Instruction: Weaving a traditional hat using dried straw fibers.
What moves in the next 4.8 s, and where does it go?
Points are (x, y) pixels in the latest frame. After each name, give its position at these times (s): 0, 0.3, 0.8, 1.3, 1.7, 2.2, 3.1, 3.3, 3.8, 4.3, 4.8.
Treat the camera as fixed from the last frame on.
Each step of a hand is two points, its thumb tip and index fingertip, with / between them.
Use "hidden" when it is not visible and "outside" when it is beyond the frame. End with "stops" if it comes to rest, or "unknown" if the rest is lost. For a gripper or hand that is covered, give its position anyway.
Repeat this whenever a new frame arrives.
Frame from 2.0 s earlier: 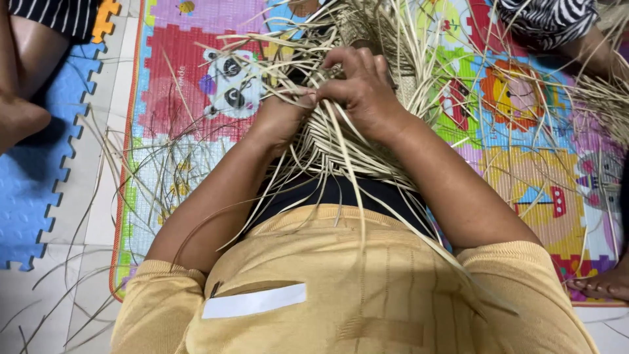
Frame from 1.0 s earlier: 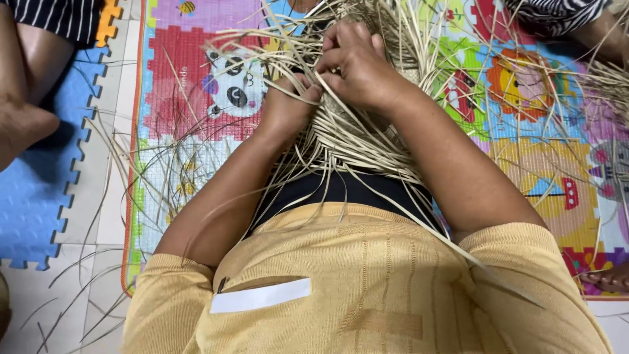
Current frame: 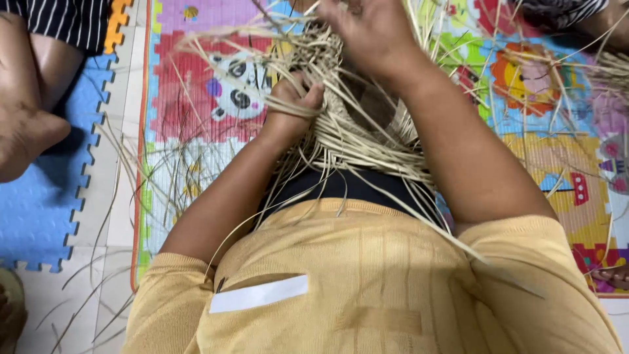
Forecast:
partly woven straw hat: (359, 87) (362, 76) (363, 82) (364, 89) (355, 86) (351, 81) (346, 84) (345, 84) (346, 88) (347, 84) (352, 81)
left hand: (323, 84)/(323, 88) (326, 81)/(325, 82) (331, 72)/(328, 85) (283, 38)/(285, 52) (310, 106)/(307, 114) (304, 111)/(306, 111) (306, 112)/(305, 115) (306, 111)/(305, 115) (303, 111)/(303, 117) (302, 107)/(304, 114) (303, 107)/(305, 109)

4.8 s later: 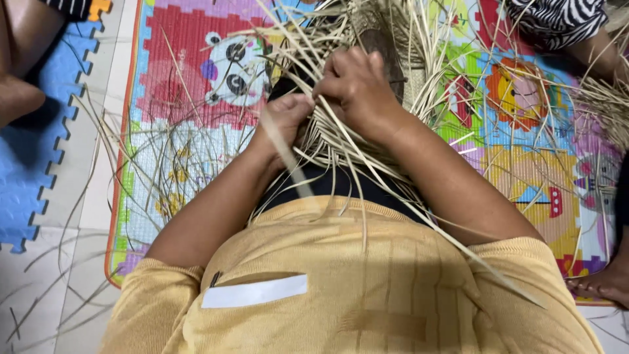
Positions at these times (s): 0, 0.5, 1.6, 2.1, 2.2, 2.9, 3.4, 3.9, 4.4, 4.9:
left hand: (313, 103)/(314, 105) (313, 102)/(315, 106) (315, 103)/(320, 104) (315, 99)/(317, 97) (316, 96)/(314, 100) (315, 96)/(315, 100) (318, 90)/(317, 96) (317, 95)/(311, 106) (342, 76)/(327, 91) (349, 56)/(335, 60)
right hand: (319, 106)/(316, 99) (322, 114)/(321, 110) (312, 97)/(313, 92) (321, 106)/(322, 92) (326, 118)/(316, 112) (313, 94)/(311, 82) (328, 109)/(319, 110) (319, 59)/(333, 74) (344, 126)/(348, 127) (367, 96)/(368, 100)

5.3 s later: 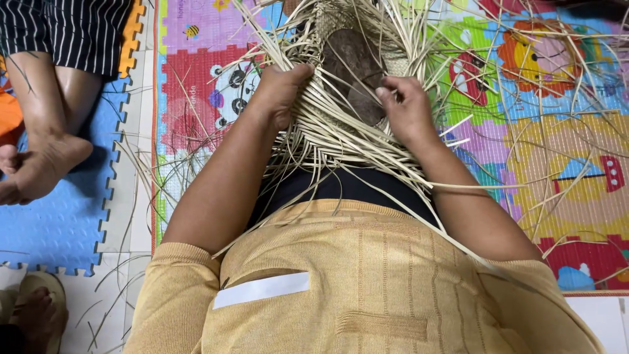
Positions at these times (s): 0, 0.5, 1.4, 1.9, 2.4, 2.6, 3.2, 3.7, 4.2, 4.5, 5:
partly woven straw hat: (352, 84) (346, 82) (337, 88) (320, 86) (317, 84) (316, 82) (315, 84) (319, 86) (322, 84) stops
left hand: (314, 66)/(306, 71) (313, 71)/(308, 75) (308, 94)/(313, 94) (293, 92)/(293, 115) (292, 101)/(292, 108) (293, 103)/(290, 104) (296, 98)/(295, 98) (303, 96)/(304, 106) (304, 99)/(306, 96) stops
right hand: (380, 90)/(384, 79) (366, 76)/(365, 74) (365, 67)/(354, 77) (322, 107)/(317, 88) (317, 125)/(311, 121) (331, 117)/(326, 114) (297, 91)/(296, 91) (301, 93)/(301, 91) (307, 99)/(301, 99) (308, 94)/(307, 91) (313, 95)/(314, 94)

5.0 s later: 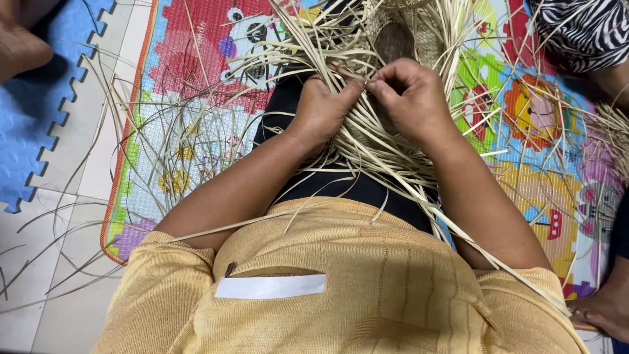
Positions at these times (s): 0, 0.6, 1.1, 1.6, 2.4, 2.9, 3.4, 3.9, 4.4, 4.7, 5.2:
left hand: (364, 80)/(365, 79) (369, 78)/(363, 90) (365, 80)/(352, 87) (361, 81)/(354, 76) (362, 74)/(364, 73) (360, 72)/(361, 72) (367, 77)/(367, 82) (372, 75)/(366, 78) (370, 79)/(367, 73) (361, 70)/(355, 73) (356, 92)/(349, 88)
right hand: (372, 84)/(376, 83) (367, 55)/(375, 57) outside unknown

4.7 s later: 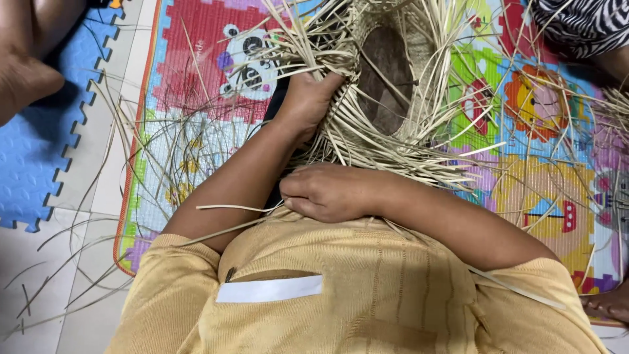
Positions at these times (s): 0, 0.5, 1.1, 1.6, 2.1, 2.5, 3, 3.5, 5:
left hand: (346, 72)/(341, 75) (344, 93)/(339, 90) (347, 81)/(306, 95) (346, 76)/(336, 85) (344, 108)/(329, 115) (345, 104)/(339, 106) (337, 107)/(330, 105) (340, 107)/(336, 100) (338, 106)/(339, 103)
right hand: (287, 205)/(300, 203) (279, 209)/(280, 206) (286, 208)/(296, 207) (287, 210)/(296, 206) (284, 211)/(285, 210) (283, 212)/(279, 211) (369, 106)/(369, 100) (351, 108)/(350, 85) (348, 123)/(342, 113)

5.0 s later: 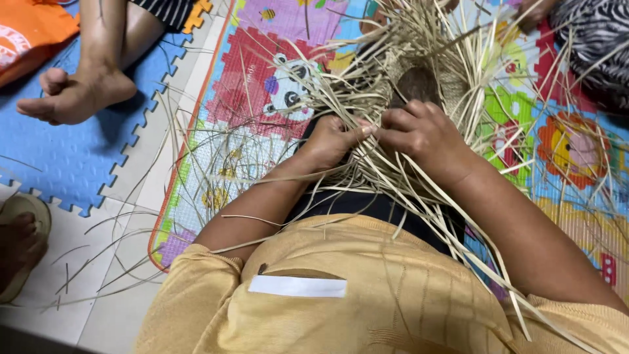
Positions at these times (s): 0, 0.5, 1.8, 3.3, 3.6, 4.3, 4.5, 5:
partly woven straw hat: (411, 118) (413, 118) (411, 116) (411, 104) (413, 103) (413, 107) (406, 107) (415, 121)
left hand: (373, 128)/(374, 126) (369, 132)/(355, 134) (374, 123)/(371, 127) (373, 124)/(370, 136) (377, 123)/(370, 140) (377, 131)/(373, 131) (384, 130)/(378, 132) (380, 119)/(365, 137)
right hand: (382, 144)/(378, 134) (365, 123)/(358, 107) (381, 127)/(381, 120) (393, 122)/(385, 121) (378, 117)/(379, 109) (379, 116)/(379, 109) (380, 118)/(379, 112) (389, 121)/(381, 113)

